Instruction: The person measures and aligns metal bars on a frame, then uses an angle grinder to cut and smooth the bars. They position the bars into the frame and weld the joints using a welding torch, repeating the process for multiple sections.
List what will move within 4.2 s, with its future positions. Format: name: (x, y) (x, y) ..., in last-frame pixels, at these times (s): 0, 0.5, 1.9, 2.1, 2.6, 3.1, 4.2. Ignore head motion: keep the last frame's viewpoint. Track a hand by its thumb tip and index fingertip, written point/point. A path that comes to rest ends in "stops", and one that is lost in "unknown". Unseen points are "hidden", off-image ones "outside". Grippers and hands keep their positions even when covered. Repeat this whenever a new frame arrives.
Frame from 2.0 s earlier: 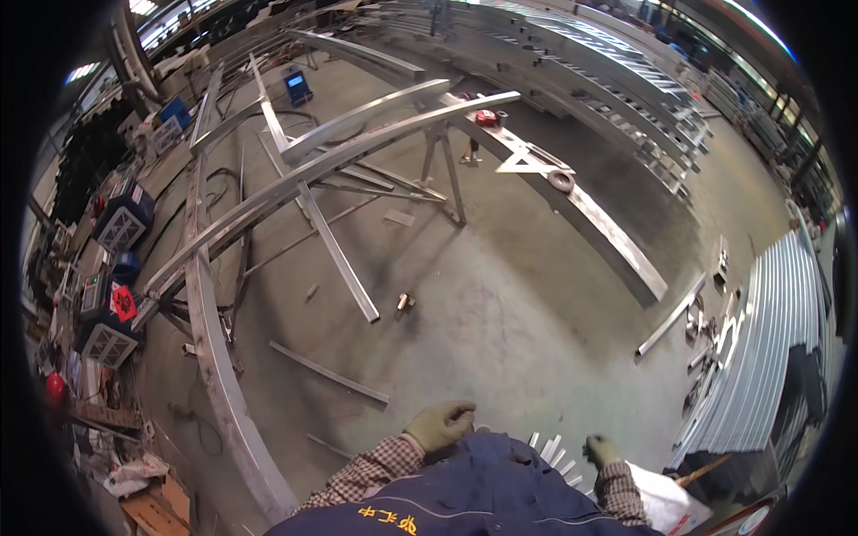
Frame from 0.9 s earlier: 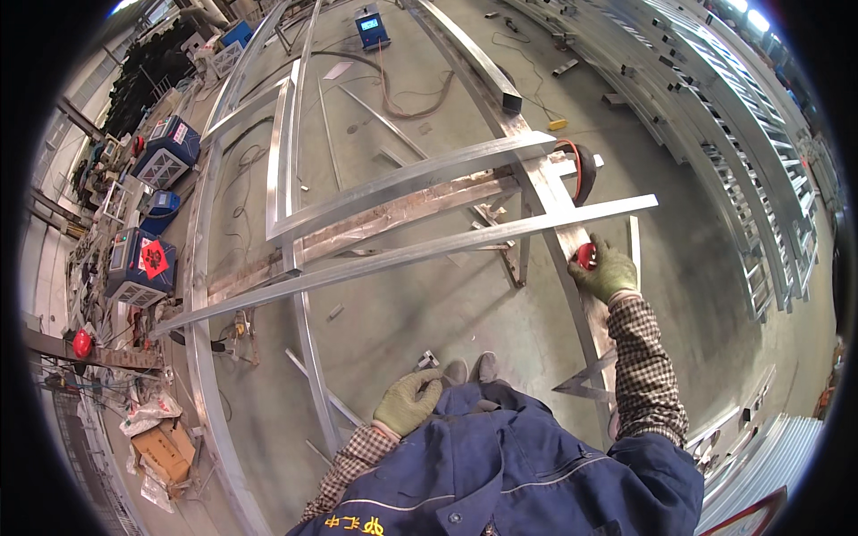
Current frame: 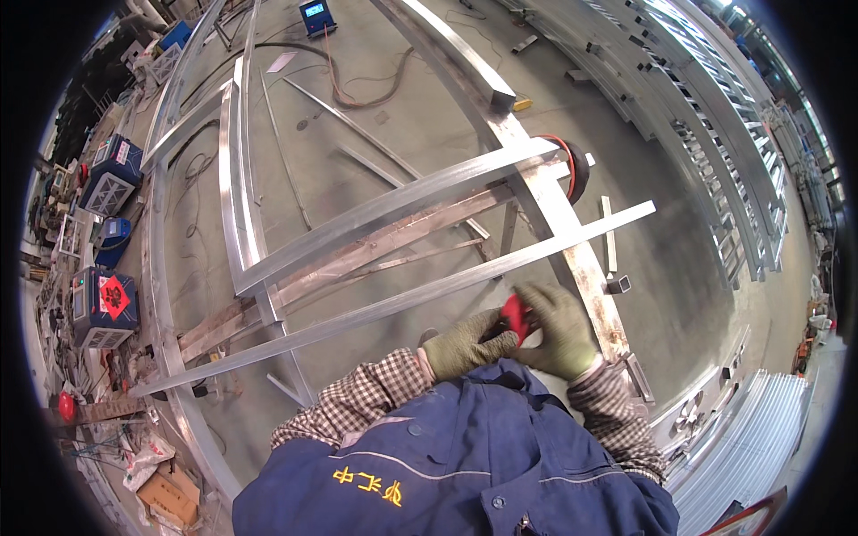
red tape measure: (515, 316) (525, 350) (438, 207) (437, 202) (492, 196) (590, 159) (597, 220)
left hand: (515, 337)/(523, 321) (501, 373)/(521, 340) (249, 296)/(245, 293) (249, 298)/(246, 296) (235, 314)/(230, 314) (214, 324)/(214, 323) (219, 244)/(213, 243)
right hand: (510, 344)/(521, 288) (510, 364)/(504, 316) (439, 222)/(420, 208) (435, 214)/(421, 206) (483, 190)/(472, 183) (590, 155)/(583, 154) (615, 210)/(599, 198)

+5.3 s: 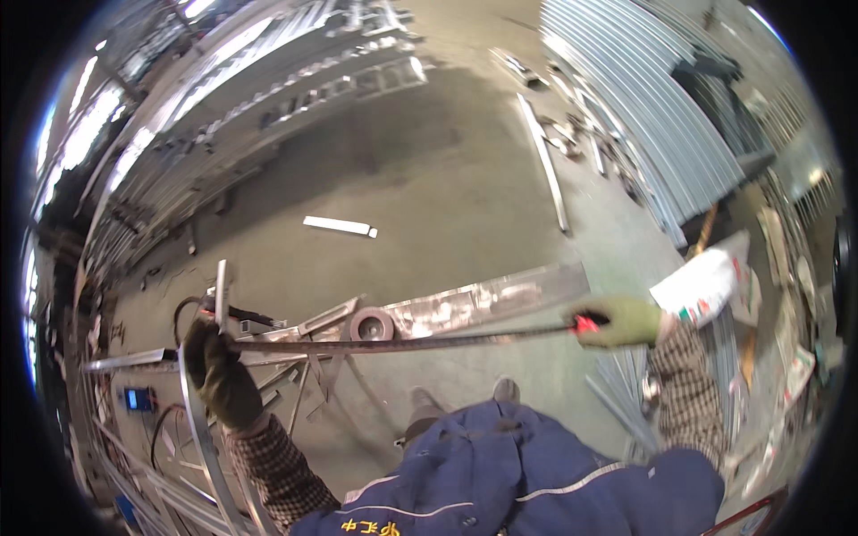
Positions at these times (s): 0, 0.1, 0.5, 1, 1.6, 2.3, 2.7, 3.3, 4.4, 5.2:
red tape measure: (585, 323) (618, 323) (669, 352) (685, 295) (578, 159) (429, 104) (382, 115) (287, 114) (227, 104) (228, 88)
left hand: (209, 347)/(199, 322) (205, 300)/(195, 281) (370, 137)/(354, 133) (580, 204)/(576, 212) (570, 130)/(557, 139) (416, 85)/(407, 91) (368, 107)/(358, 111) (298, 111)/(302, 125) (232, 102)/(236, 106) (234, 87)/(238, 90)
right hand: (583, 339)/(569, 317) (607, 342)/(596, 328) (642, 370)/(639, 371) (677, 279)/(674, 290) (564, 143)/(562, 145) (412, 97)/(410, 96) (368, 112)/(366, 113) (293, 70)/(293, 71) (238, 65)/(242, 70) (242, 68)/(245, 75)

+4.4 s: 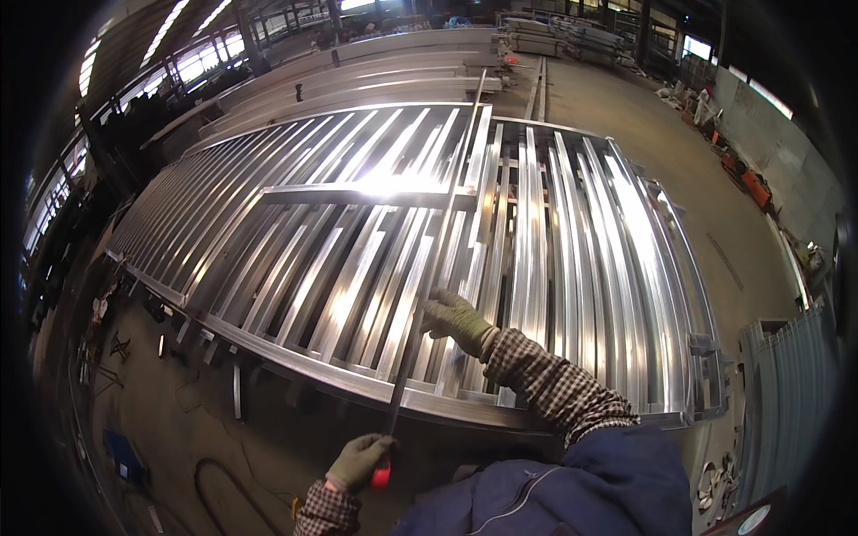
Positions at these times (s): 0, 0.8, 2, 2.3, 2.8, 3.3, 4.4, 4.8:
red tape measure: (379, 474) (394, 444) (396, 443) (391, 445) (387, 462) (455, 463) outside outside
left hand: (388, 440)/(395, 444) (402, 408)/(411, 421) (398, 429)/(409, 441) (381, 432)/(381, 433) (376, 431)/(375, 432) (434, 425)/(436, 427) outside outside
right hand: (421, 299)/(422, 296) (433, 321)/(428, 322) (430, 306)/(420, 310) (435, 316)/(425, 321) (435, 322)/(422, 327) (461, 288)/(452, 289) (328, 504)/(321, 505) outside

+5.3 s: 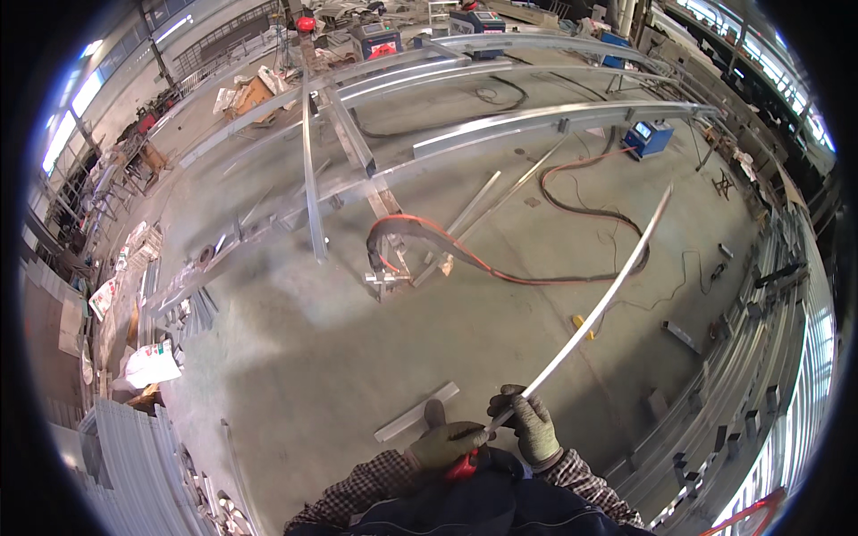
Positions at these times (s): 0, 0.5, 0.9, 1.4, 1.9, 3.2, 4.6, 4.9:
red tape measure: (463, 466) (432, 372) (424, 298) (370, 223) (366, 209) stops
long mitered metal tube: (576, 114) (576, 114) (576, 114) (576, 114) (560, 144) (528, 134) (504, 129) (500, 127)
left hand: (483, 436)/(489, 441) (446, 339)/(454, 350) (427, 264)/(434, 278) (360, 197)/(369, 203) (354, 190)/(359, 198) (380, 197)/(372, 204) stops
right hand: (521, 397)/(504, 392) (470, 294)/(457, 296) (417, 257)/(407, 265) (453, 166)/(453, 165) (463, 162)/(455, 147) (419, 175)/(411, 159) stops

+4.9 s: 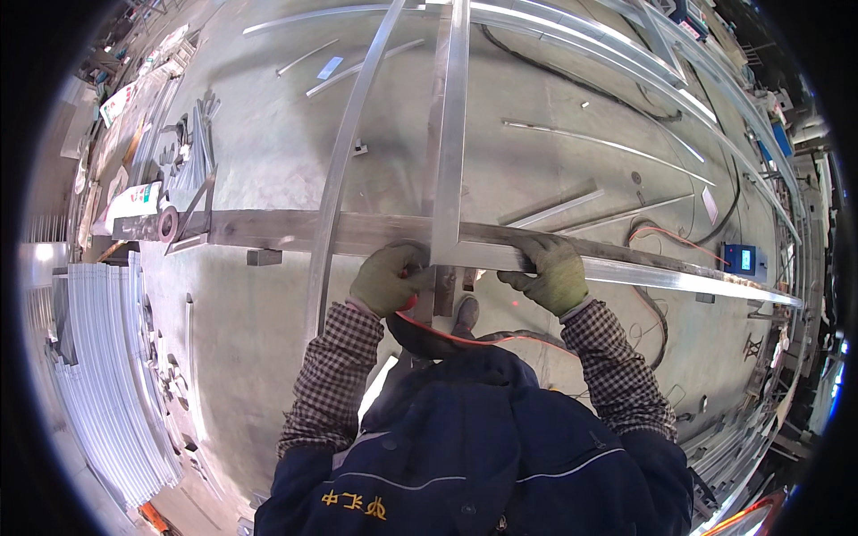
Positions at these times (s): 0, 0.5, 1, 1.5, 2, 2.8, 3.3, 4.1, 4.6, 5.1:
red tape measure: (408, 292) (405, 290) (407, 292) (405, 278) (404, 279) (401, 285) (404, 286) (390, 301) (381, 312) (398, 325)
short mitered metal tube: (453, 123) (453, 124) (455, 130) (454, 153) (451, 166) (454, 180) (463, 187) (472, 183) (485, 146) (469, 135)
long mitered metal tube: (657, 276) (655, 276) (654, 276) (643, 275) (635, 273) (646, 273) stops
left hand: (432, 273)/(422, 264) (433, 274)/(426, 262) (430, 273)/(426, 258) (426, 276)/(421, 268) (425, 279)/(418, 267) (419, 284)/(415, 273) (425, 283)/(416, 272) (429, 282)/(421, 271) (388, 255)/(396, 249) (430, 279)/(420, 247)
right hand: (504, 280)/(512, 240) (505, 279)/(514, 237) (507, 280)/(513, 238) (508, 280)/(513, 239) (504, 280)/(512, 241) (470, 222)/(483, 199) (438, 198)/(443, 202) (440, 200)/(450, 204) (461, 132)/(452, 144) (444, 131)/(441, 144)

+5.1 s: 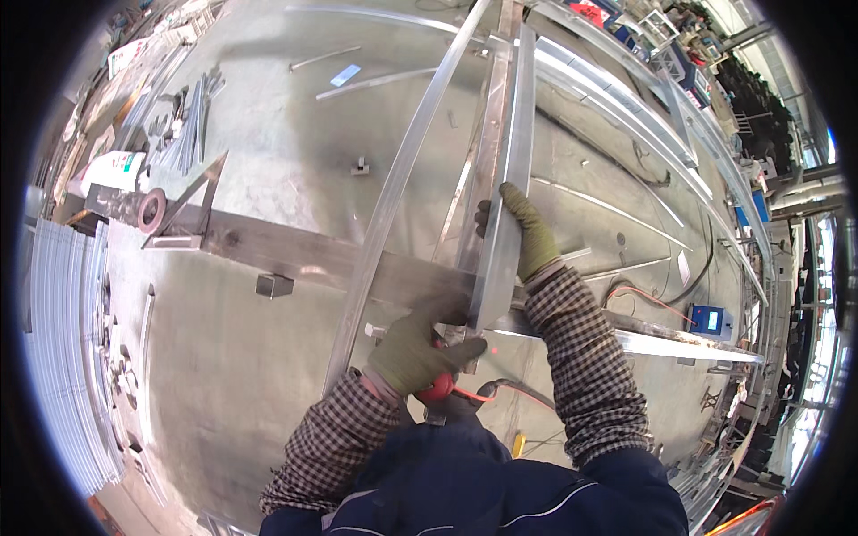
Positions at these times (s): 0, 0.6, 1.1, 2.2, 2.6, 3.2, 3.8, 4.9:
red tape measure: (434, 386) (443, 390) (445, 395) (484, 395) (514, 401) (280, 252) (247, 214) hidden
short mitered metal tube: (511, 188) (486, 189) (487, 193) (511, 239) (488, 255) (498, 241) (498, 241) hidden
left hand: (478, 342)/(464, 304) (464, 334)/(468, 315) (456, 334)/(463, 327) (520, 346)/(518, 332) (548, 353)/(543, 337) (273, 179)/(271, 186) (248, 140)/(244, 125) (561, 451)/(561, 441)
right hand: (507, 184)/(493, 195) (472, 161)/(489, 175) (468, 172)/(495, 172) (555, 368)/(574, 290) (577, 344)/(591, 296) (639, 402)/(659, 380) (471, 480)/(470, 475) (496, 509)/(486, 504)

